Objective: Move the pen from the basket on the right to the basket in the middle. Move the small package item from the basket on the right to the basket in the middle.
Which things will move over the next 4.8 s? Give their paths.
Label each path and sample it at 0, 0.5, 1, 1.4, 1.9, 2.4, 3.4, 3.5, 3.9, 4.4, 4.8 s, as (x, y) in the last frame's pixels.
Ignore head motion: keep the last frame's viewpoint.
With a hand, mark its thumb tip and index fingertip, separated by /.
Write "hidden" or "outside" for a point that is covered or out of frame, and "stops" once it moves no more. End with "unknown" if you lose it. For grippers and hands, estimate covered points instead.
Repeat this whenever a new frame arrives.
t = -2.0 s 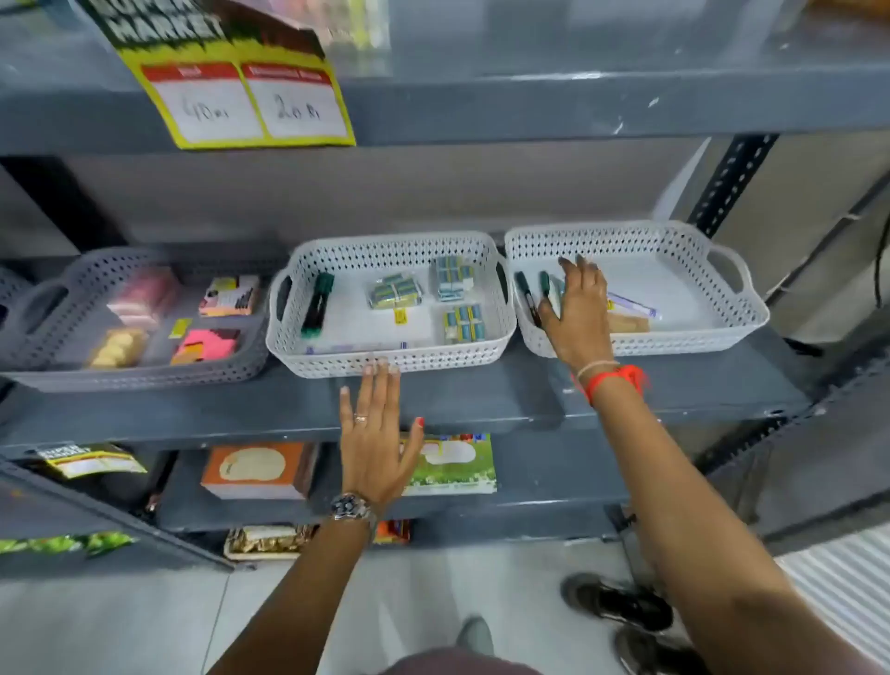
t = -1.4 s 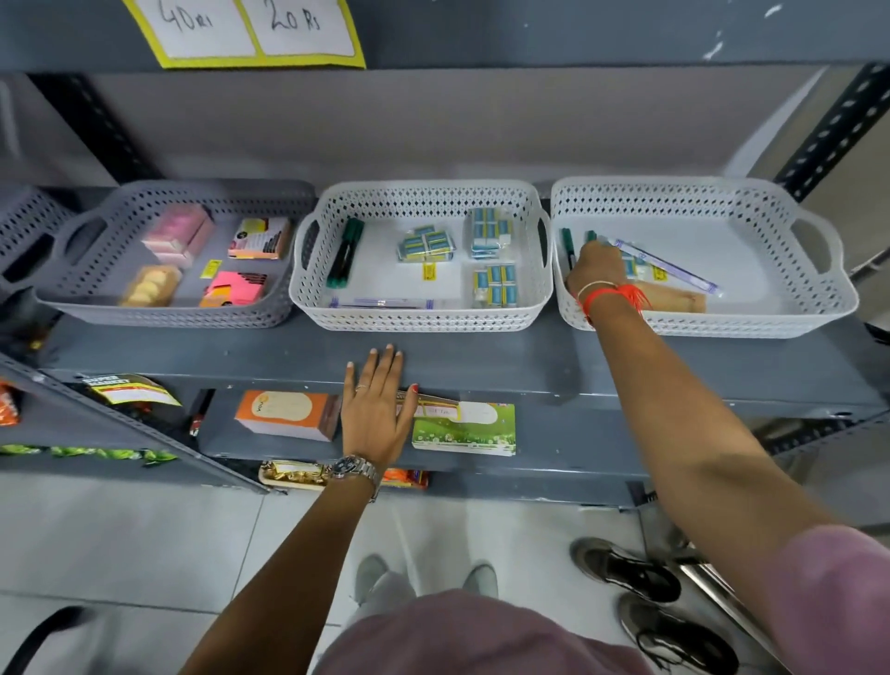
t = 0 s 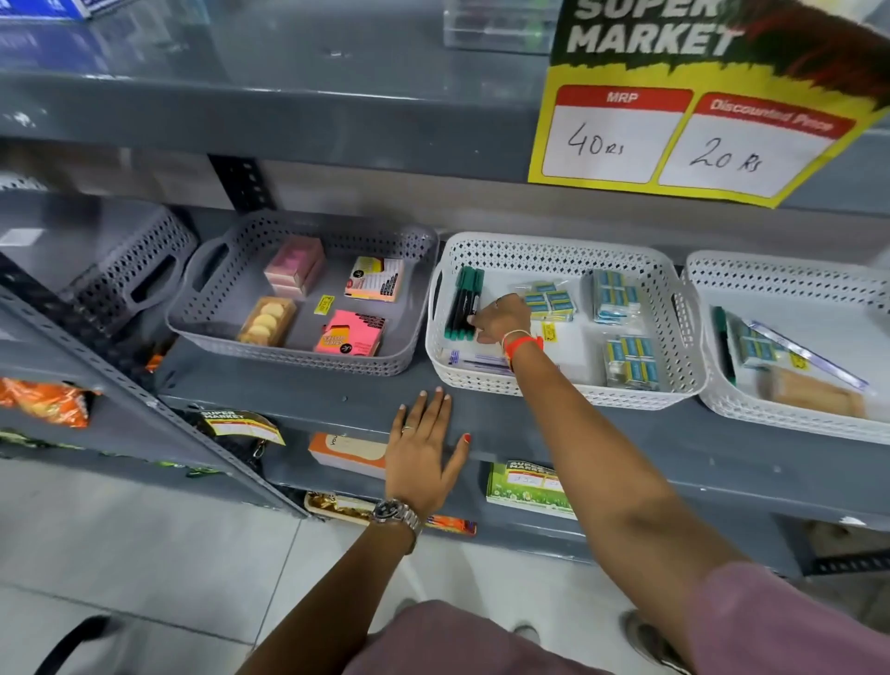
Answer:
green and black marker: (725, 344) (725, 344) (735, 328) (729, 281) (511, 295) (474, 298) stops
purple pen in clear wrapper: (808, 355) (808, 355) (808, 355) (808, 355) (808, 355) (808, 355) (819, 354) (821, 355) (812, 348) (731, 263) (559, 290)
left hand: (464, 432)/(445, 396) (503, 450)/(480, 412) (539, 456)/(517, 417) (504, 454)/(488, 418) (433, 425)/(416, 394) (432, 428)/(418, 401) (568, 457)/(548, 422) (570, 457)/(549, 422) (571, 456)/(549, 421) (536, 460)/(521, 426) (487, 450)/(472, 418)
right hand: (466, 316)/(482, 321) (653, 287)/(651, 281) (739, 345)/(741, 340) (730, 314)/(730, 308) (508, 305)/(525, 307) (471, 299)/(479, 306) (803, 341)/(799, 339) (805, 341)/(803, 336) (812, 350)/(821, 339) (768, 283)/(758, 273) (576, 300)/(572, 299)

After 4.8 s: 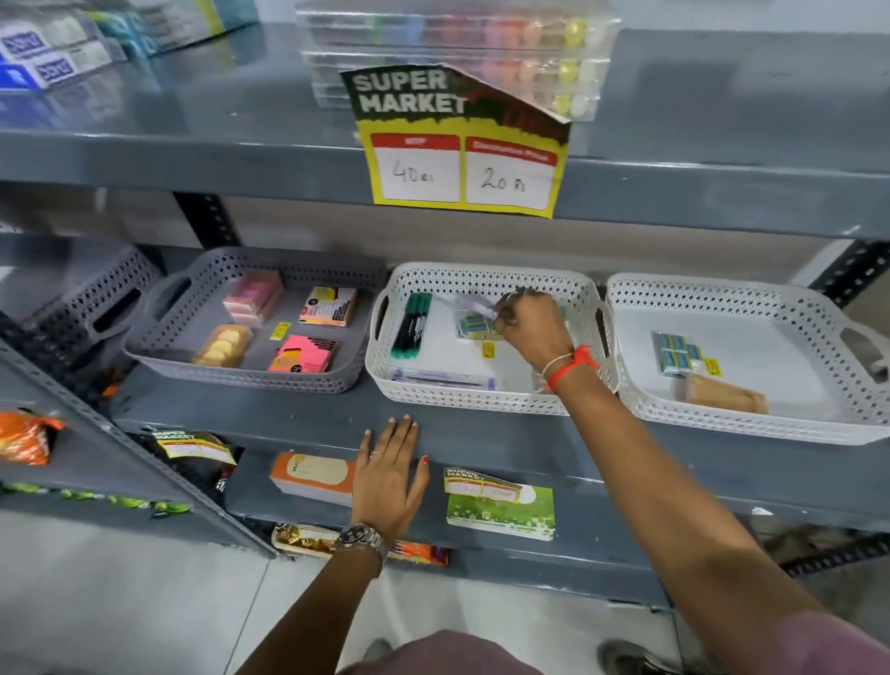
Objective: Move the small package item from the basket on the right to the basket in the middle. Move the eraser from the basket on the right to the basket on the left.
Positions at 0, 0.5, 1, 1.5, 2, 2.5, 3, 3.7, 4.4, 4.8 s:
purple pen in clear wrapper: (489, 309) (431, 371) (433, 379) (442, 380) stops
small blue and green striped packet: (677, 353) (677, 353) (677, 353) (677, 353) (677, 353) (671, 350) (552, 282) (480, 315) stops
tan eraser box: (725, 395) (725, 395) (725, 395) (725, 395) (725, 395) (725, 395) (725, 395) (725, 395) (727, 393) (694, 365)
left hand: (423, 458)/(413, 431) (408, 454)/(401, 428) (407, 454)/(400, 423) (425, 455)/(417, 427) (516, 467)/(507, 437) (511, 464)/(502, 437) (442, 454)/(436, 431) (410, 450)/(411, 428) (543, 476)/(541, 447) (552, 478)/(548, 446)
right hand: (500, 317)/(499, 317) (444, 356)/(442, 360) (446, 373)/(435, 376) (493, 335)/(478, 329) (674, 346)/(681, 337) (660, 361)/(687, 349) (558, 296)/(568, 275) (499, 322)/(487, 292) (683, 380)/(724, 364) unknown

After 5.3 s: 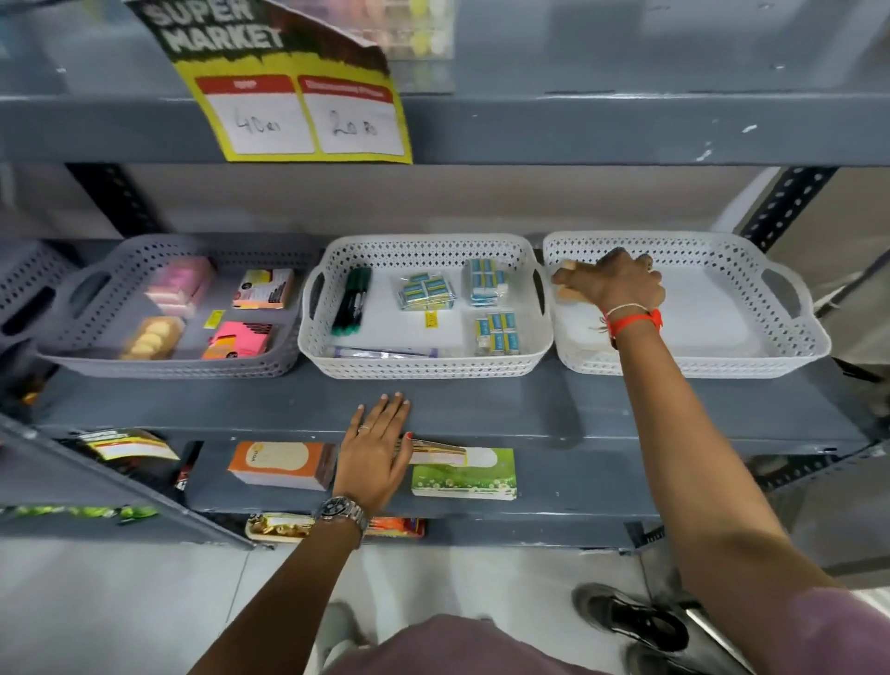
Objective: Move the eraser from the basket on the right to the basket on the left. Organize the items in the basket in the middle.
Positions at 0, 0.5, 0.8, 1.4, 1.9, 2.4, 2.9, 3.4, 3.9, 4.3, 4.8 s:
tan eraser box: (577, 281) (348, 275) (217, 301) (142, 333) (130, 332) (134, 337) stops
left hand: (409, 433)/(406, 405) (264, 424)/(271, 402) (173, 422)/(181, 402) (106, 422)/(117, 396) (77, 272)/(92, 318) (90, 273)/(144, 312) (122, 256)/(152, 285) (336, 244)/(348, 275) (377, 252)/(394, 292) (374, 248)/(397, 282) (370, 246)/(390, 283)
right hand: (551, 276)/(599, 274) (302, 270)/(360, 269) (184, 318)/(221, 298) (127, 359)/(133, 307) (170, 301)/(152, 311) (132, 317)/(135, 324) (215, 289)/(197, 280) (456, 258)/(453, 274) (443, 249)/(442, 287) (443, 253)/(445, 285) (447, 248)/(437, 285)

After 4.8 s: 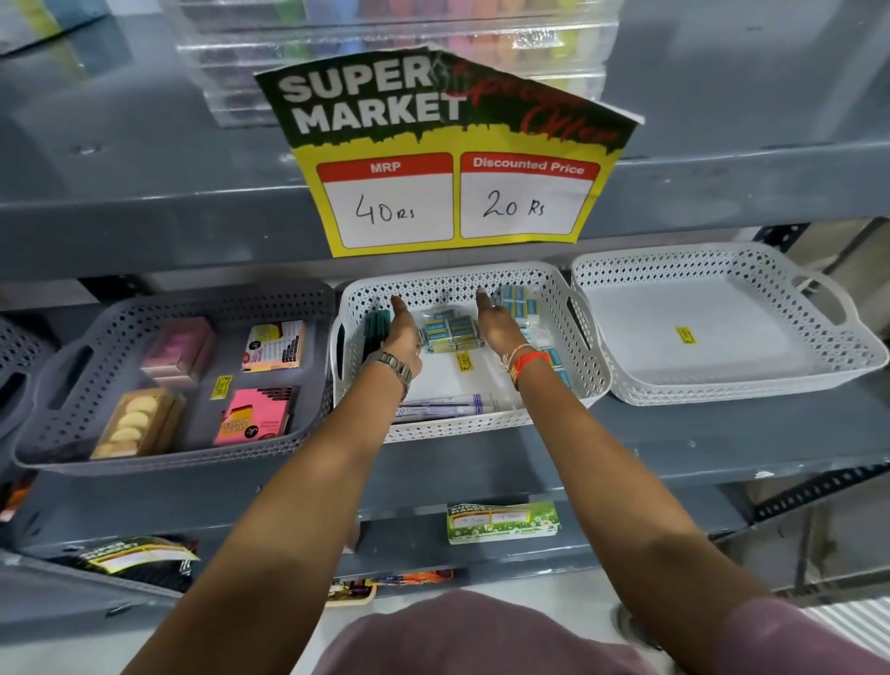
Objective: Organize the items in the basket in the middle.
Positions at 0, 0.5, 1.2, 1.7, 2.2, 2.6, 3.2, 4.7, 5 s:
purple pen in clear wrapper: (438, 406) (438, 406) (438, 406) (438, 406) (438, 406) (438, 406) (432, 408) (405, 412) (405, 412)
left hand: (394, 292)/(413, 326) (408, 281)/(416, 307) (497, 255)/(501, 286) (490, 265)/(496, 299) (487, 250)/(505, 267) (430, 344)/(423, 370) (426, 360)/(415, 394) (335, 295)/(371, 331) (333, 296)/(372, 333)
right hand: (477, 286)/(470, 327) (509, 277)/(497, 317) (548, 269)/(537, 272) (549, 270)/(528, 291) (540, 277)/(529, 283) (459, 369)/(460, 380) (454, 389)/(451, 390) (357, 394)/(378, 354) (359, 394)/(378, 356)

